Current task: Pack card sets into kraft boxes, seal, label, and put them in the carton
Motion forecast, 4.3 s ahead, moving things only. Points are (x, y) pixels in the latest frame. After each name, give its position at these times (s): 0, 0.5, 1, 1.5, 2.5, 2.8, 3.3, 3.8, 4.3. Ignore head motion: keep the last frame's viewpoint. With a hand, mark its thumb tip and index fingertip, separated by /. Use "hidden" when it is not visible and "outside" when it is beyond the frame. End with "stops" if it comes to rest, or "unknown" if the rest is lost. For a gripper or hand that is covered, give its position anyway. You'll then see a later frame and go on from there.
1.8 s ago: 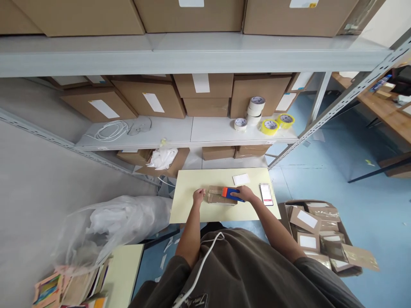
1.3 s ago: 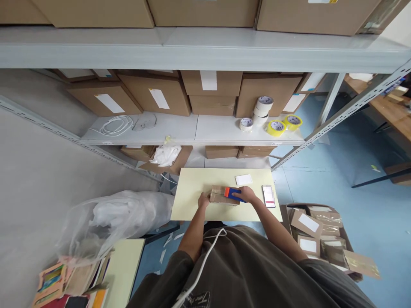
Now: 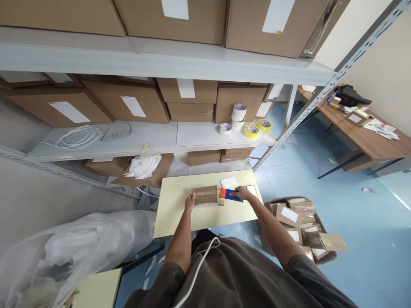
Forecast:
small kraft box: (206, 196) (196, 200) (212, 198) hidden (214, 195) (215, 195) (197, 192) (202, 193) (205, 191)
orange and blue tape dispenser: (231, 195) (198, 192) (214, 192) (231, 196) (225, 193) (244, 196) (207, 187) (206, 188) (232, 188)
left hand: (194, 192)/(197, 196) (188, 189)/(191, 191) (202, 188)/(206, 190) unknown
right hand: (229, 194)/(235, 196) (198, 193)/(206, 191) (215, 191)/(222, 190) (230, 194)/(237, 197) (223, 193)/(230, 192) (242, 194)/(249, 195) (205, 188)/(213, 186) (213, 188)/(217, 184) (229, 189)/(234, 185)

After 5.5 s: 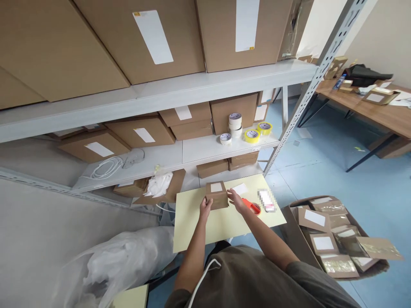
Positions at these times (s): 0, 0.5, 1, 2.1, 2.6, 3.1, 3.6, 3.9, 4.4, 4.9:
white shipping label: (240, 189) (240, 189) (239, 187) (243, 183) (250, 179) (237, 186) (220, 184) (226, 186) (228, 189) (233, 208)
right hand: (229, 190)/(225, 192) (230, 203)/(228, 200) (242, 191)/(242, 185) (248, 179)/(253, 183) (259, 178)/(260, 180) (238, 182)/(236, 175) (235, 192)/(233, 195) (239, 194)/(238, 197) (241, 198)/(240, 202) (232, 204)/(232, 209)

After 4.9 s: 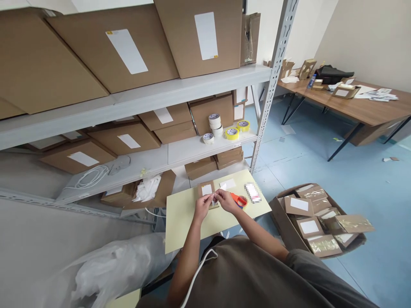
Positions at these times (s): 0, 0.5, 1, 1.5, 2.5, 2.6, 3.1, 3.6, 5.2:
white shipping label: (214, 198) (215, 200) (216, 199) (213, 197) (212, 196) (213, 196) (214, 194) (219, 188) (165, 204)
left hand: (214, 195)/(216, 196) (215, 198)/(218, 197) (215, 197)/(219, 195) (212, 197)/(216, 192) (211, 196)/(215, 193) (211, 196)/(216, 192) (213, 197)/(217, 193) (211, 195)/(215, 201) (157, 204)/(163, 206)
right hand: (213, 194)/(214, 200) (215, 195)/(216, 201) (215, 196)/(217, 201) (212, 194)/(213, 199) (212, 193)/(213, 197) (212, 193)/(214, 197) (213, 194)/(214, 197) (213, 196)/(215, 198) (195, 192)/(201, 189)

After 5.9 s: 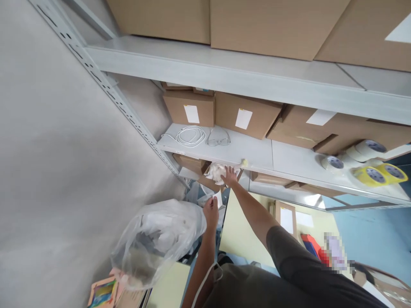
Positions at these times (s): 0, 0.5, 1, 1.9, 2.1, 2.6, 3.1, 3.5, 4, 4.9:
small kraft box: (286, 220) (286, 220) (286, 220) (286, 220) (286, 220) (286, 220) (286, 220) (286, 220) (285, 215) (265, 206)
white shipping label: (218, 199) (216, 184) (214, 183) (218, 185) (239, 192) (289, 216) (290, 221) (282, 217) (284, 215) hidden
left hand: (216, 196)/(218, 203) (215, 183)/(217, 188) (213, 182)/(215, 185) (221, 190)/(221, 190) (245, 200)/(246, 198) (286, 222)/(276, 211) (288, 225)/(276, 211) (276, 221)/(270, 209) (282, 222)/(283, 215) (267, 216)/(260, 212)

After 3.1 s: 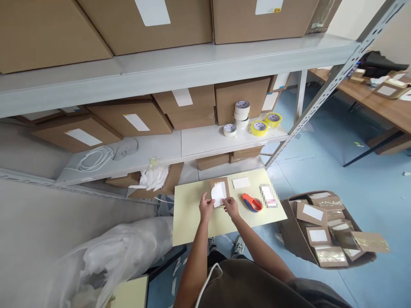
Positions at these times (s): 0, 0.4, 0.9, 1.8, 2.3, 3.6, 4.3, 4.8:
small kraft box: (220, 191) (220, 191) (218, 190) (199, 191) (228, 178) (375, 207) hidden hidden
left hand: (215, 199)/(207, 191) (213, 199)/(207, 191) (217, 198)/(218, 191) (200, 199)/(199, 198) (226, 190)/(224, 181) (369, 201)/(363, 191) (278, 177)/(277, 170) (217, 186)/(215, 180)
right hand: (222, 199)/(224, 202) (223, 200)/(222, 204) (222, 204)/(224, 198) (204, 198)/(208, 193) (233, 192)/(235, 185) (395, 227)/(399, 227) (291, 177)/(289, 170) (232, 186)/(231, 178)

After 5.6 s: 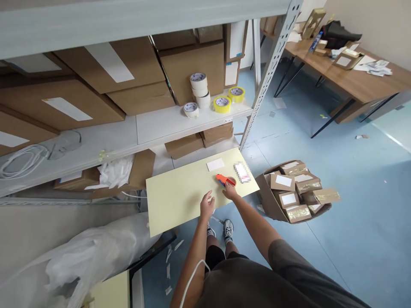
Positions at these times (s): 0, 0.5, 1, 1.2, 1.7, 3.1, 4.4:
orange and blue tape dispenser: (225, 181) (224, 181) (198, 185) (182, 187) (150, 186) (163, 127) (154, 137)
left hand: (214, 196)/(212, 190) (207, 198)/(205, 192) (180, 182)/(182, 174) (165, 179)/(171, 179) (129, 174)/(138, 173) (118, 185)/(115, 177) (99, 267)/(86, 260)
right hand: (223, 190)/(223, 183) (220, 186)/(222, 182) (203, 192)/(207, 187) (188, 195)/(191, 190) (161, 190)/(163, 185) (170, 131)/(166, 122) (129, 224)/(126, 213)

